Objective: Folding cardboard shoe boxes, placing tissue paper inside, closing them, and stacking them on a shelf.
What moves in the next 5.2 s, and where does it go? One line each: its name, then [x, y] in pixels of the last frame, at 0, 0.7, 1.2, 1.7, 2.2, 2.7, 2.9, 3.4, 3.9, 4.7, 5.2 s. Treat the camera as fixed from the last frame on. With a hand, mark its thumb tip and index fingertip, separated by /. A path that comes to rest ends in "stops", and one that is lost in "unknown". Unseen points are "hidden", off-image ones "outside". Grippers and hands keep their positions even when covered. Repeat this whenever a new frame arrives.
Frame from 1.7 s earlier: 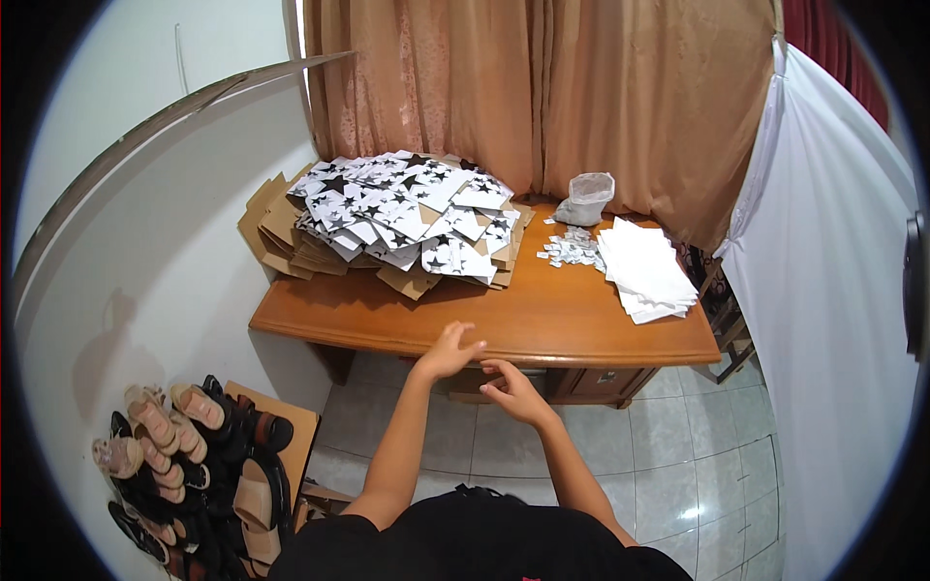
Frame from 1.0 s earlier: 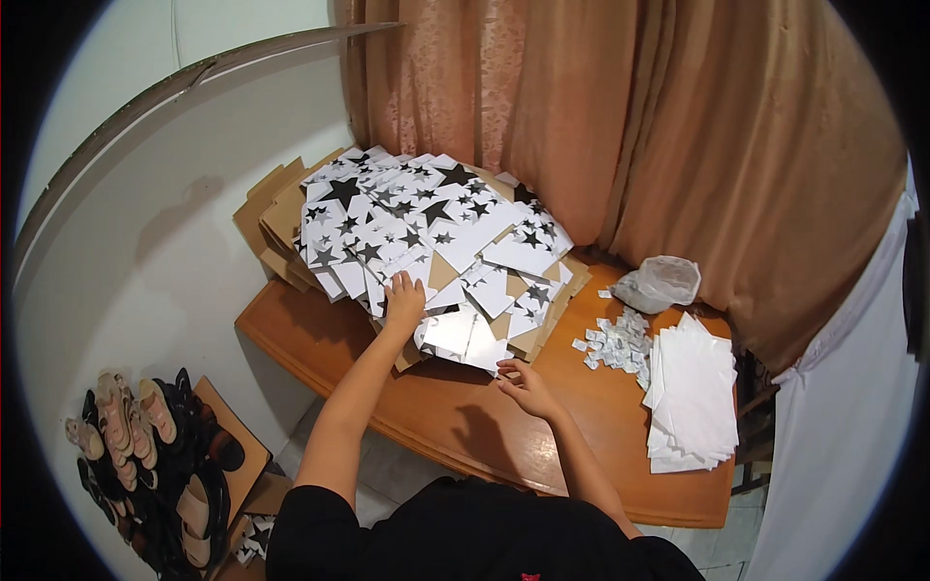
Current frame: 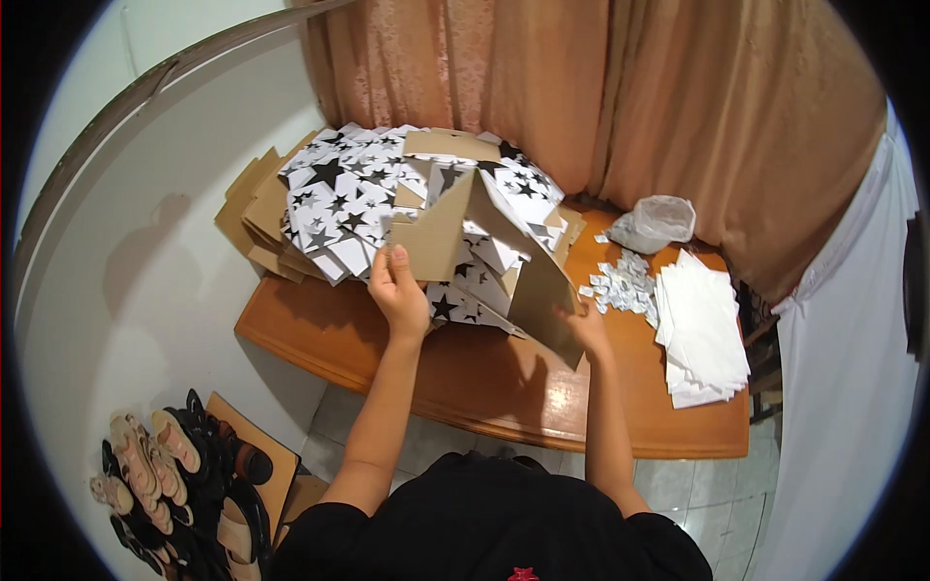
star-patterned cardboard shoe box: [491, 261] [603, 360] [614, 383] [619, 383] [625, 377] [624, 381] [628, 381] [628, 383] [617, 387] [624, 383] [625, 382]
left hand: [396, 247]/[408, 244] [479, 326]/[486, 322] [496, 370]/[499, 361] [545, 405]/[506, 354] [534, 401]/[533, 365] [543, 415]/[540, 363] [564, 422]/[557, 368] [574, 433]/[561, 372] [573, 429]/[559, 370] [562, 405]/[558, 390] [553, 430]/[556, 398]
right hand: [561, 307]/[589, 296] [682, 393]/[689, 388] [667, 393]/[671, 390] [646, 394]/[659, 380] [651, 385]/[671, 358] [640, 418]/[646, 386] [648, 408]/[663, 383] [684, 405]/[675, 404] [620, 403]/[655, 369] [612, 395]/[646, 361] [613, 393]/[649, 362]

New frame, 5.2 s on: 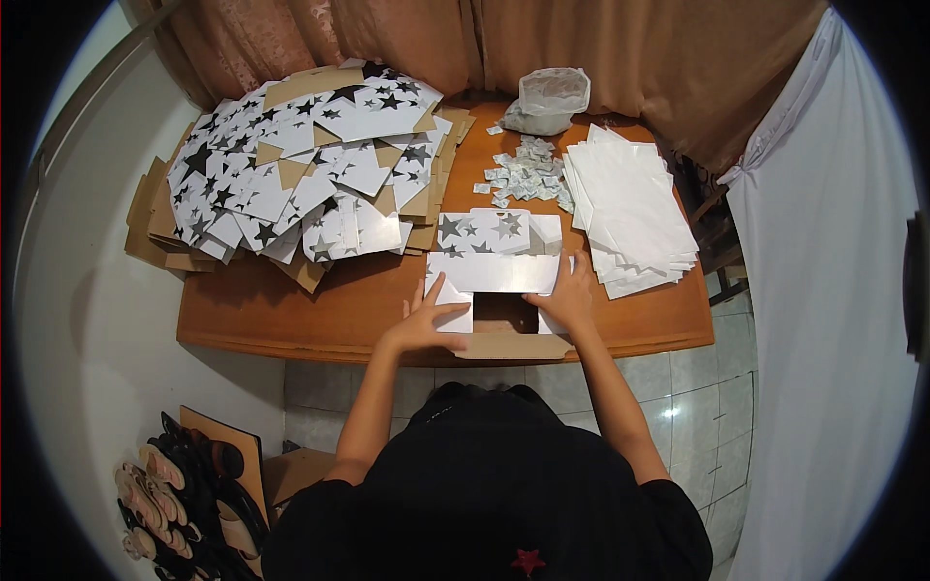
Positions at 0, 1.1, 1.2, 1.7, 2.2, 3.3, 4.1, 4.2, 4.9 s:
star-patterned cardboard shoe box: [498, 286] [500, 283] [496, 282] [500, 273] [462, 223] [496, 252] stops
white tissue paper sheet: [631, 206] [631, 206] [631, 206] [631, 206] [631, 206] [631, 206] [642, 206] [637, 216] [522, 189]
left hand: [463, 348]/[463, 312] [463, 297]/[432, 265] [449, 297]/[419, 275] [450, 311]/[429, 283] [520, 300]/[515, 272] [454, 264]/[434, 235] [613, 257]/[628, 235] [610, 245]/[626, 229] [474, 257]/[481, 244]
right hand: [531, 292]/[566, 251] [538, 296]/[566, 253] [539, 296]/[564, 253] [556, 268]/[583, 241] [579, 243]/[563, 238] [550, 251]/[561, 228] [636, 252]/[638, 249] [631, 259]/[635, 255] [569, 282]/[566, 269]

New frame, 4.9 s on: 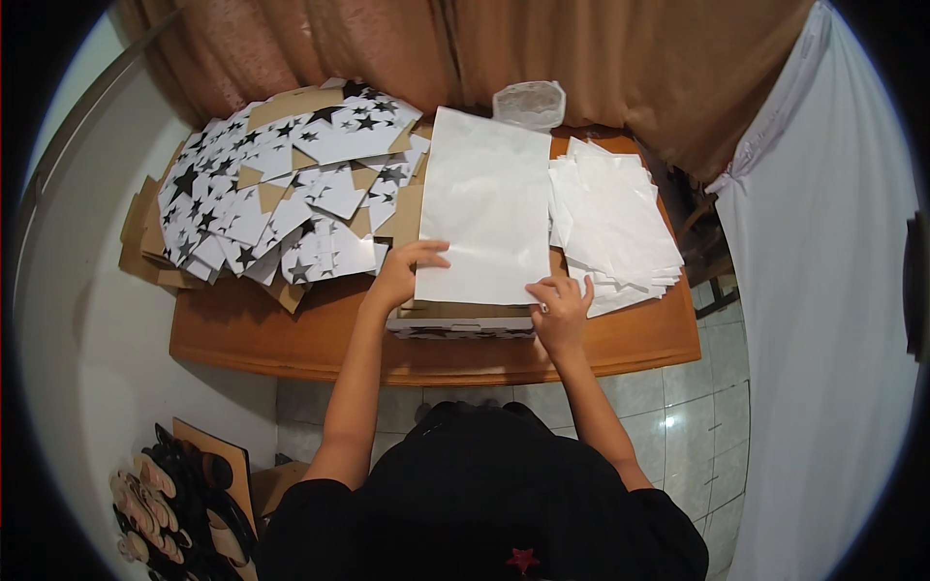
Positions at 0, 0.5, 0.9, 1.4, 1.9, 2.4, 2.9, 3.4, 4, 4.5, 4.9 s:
white tissue paper sheet: [485, 211] [464, 256] [464, 258] [470, 271] [474, 268] [474, 269] [465, 271] [465, 291] [466, 276] [460, 297] [462, 297]
small silica gel packet: hidden hidden hidden hidden hidden [555, 213] [456, 312] [456, 312] [456, 312] hidden hidden
left hand: [441, 280]/[448, 267] [422, 329]/[429, 315] [427, 302]/[423, 305] [440, 301]/[436, 296] [481, 288]/[482, 253] [471, 283]/[472, 250] [422, 252]/[407, 235] [419, 289]/[424, 277] [439, 260]/[439, 248] [433, 276]/[444, 267] [424, 288]/[437, 285]
right hand: [539, 303]/[534, 290] [509, 322]/[504, 318] [507, 296]/[513, 294] [532, 236]/[533, 235] [541, 224]/[540, 221] [555, 215]/[554, 208] [501, 255]/[505, 228] [518, 281]/[510, 271] [486, 283]/[485, 266] [467, 302]/[463, 283] [512, 291]/[505, 286]

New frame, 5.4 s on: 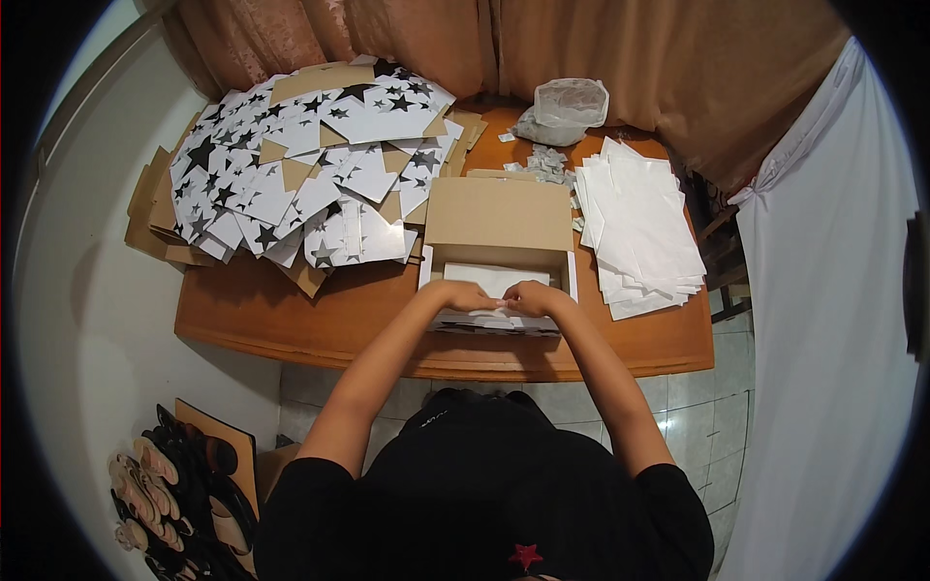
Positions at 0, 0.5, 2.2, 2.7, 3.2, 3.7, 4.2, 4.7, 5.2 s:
star-patterned cardboard shoe box: [498, 259] [498, 253] [494, 288] [494, 290] [491, 289] [491, 291] [479, 317] [417, 391] outside
left hand: [495, 309]/[489, 308] [418, 274]/[413, 259] [471, 354]/[487, 331] [480, 339]/[475, 319] [485, 326]/[477, 315] [485, 325]/[480, 314] [457, 338]/[438, 329] [428, 427]/[411, 408] outside
right hand: [508, 300]/[504, 296] [592, 209]/[574, 210] [522, 325]/[525, 305] [496, 337]/[505, 316] [496, 324]/[502, 315] [494, 318]/[507, 306] [533, 311]/[539, 287] [490, 424]/[471, 365] outside

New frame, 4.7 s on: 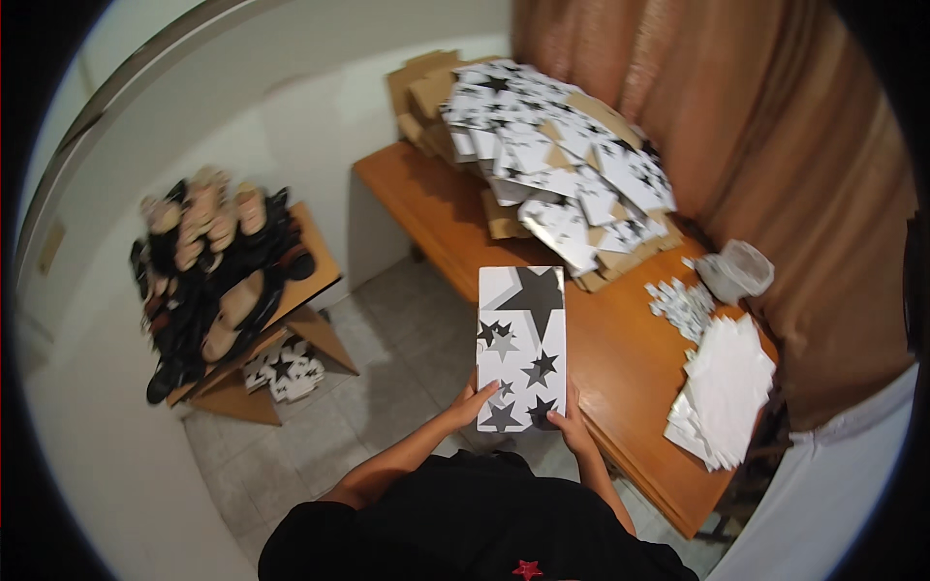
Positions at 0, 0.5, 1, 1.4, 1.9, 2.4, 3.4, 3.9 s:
star-patterned cardboard shoe box: [522, 349] [224, 366] [146, 380] [60, 403] hidden hidden hidden hidden
left hand: [495, 382]/[490, 364] [221, 468]/[197, 421] [211, 483]/[156, 473] [132, 472]/[109, 481] unknown
right hand: [541, 417]/[563, 371] [273, 471]/[255, 390] [217, 441]/[181, 385] [128, 438]/[91, 394] unknown

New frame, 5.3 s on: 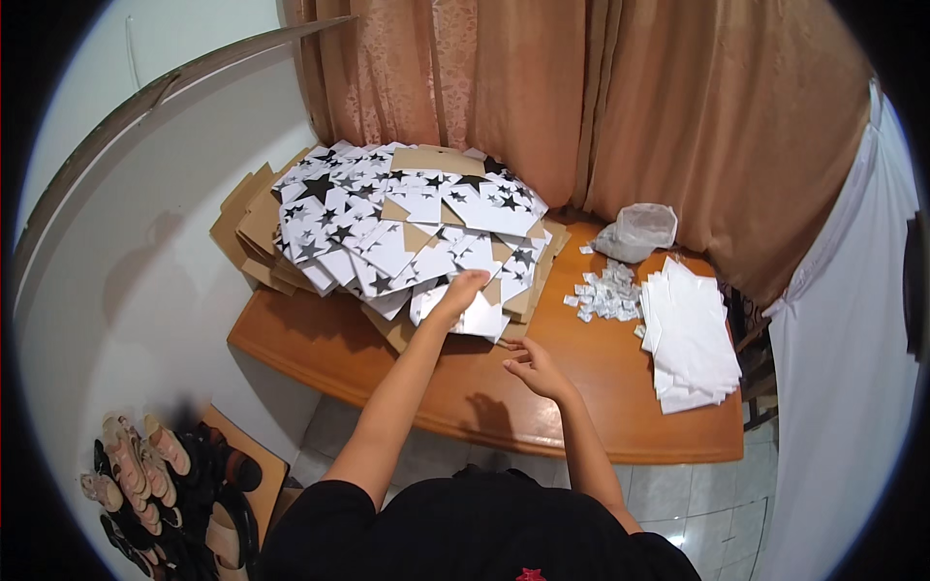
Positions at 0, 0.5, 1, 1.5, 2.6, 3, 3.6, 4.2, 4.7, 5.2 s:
star-patterned cardboard shoe box: [462, 192] [459, 194] [483, 155] [523, 259] [579, 370] [584, 371] [582, 372] [588, 369] [584, 371] [583, 381]
left hand: [485, 279]/[483, 275] [463, 216]/[436, 212] [486, 163]/[474, 148] [559, 359]/[572, 350] [515, 352]/[510, 348] [525, 406]/[503, 356] [510, 381]/[510, 350] [531, 411]/[511, 354] [539, 406]/[533, 354] [543, 442]/[535, 363]
right hand: [503, 364]/[506, 341] [514, 307]/[517, 288] [560, 278]/[571, 254] [640, 311]/[638, 307] [659, 394]/[656, 376] [652, 392]/[655, 384] [632, 390]/[650, 364] [632, 396]/[651, 361] [630, 409]/[631, 379] [674, 396]/[661, 397]

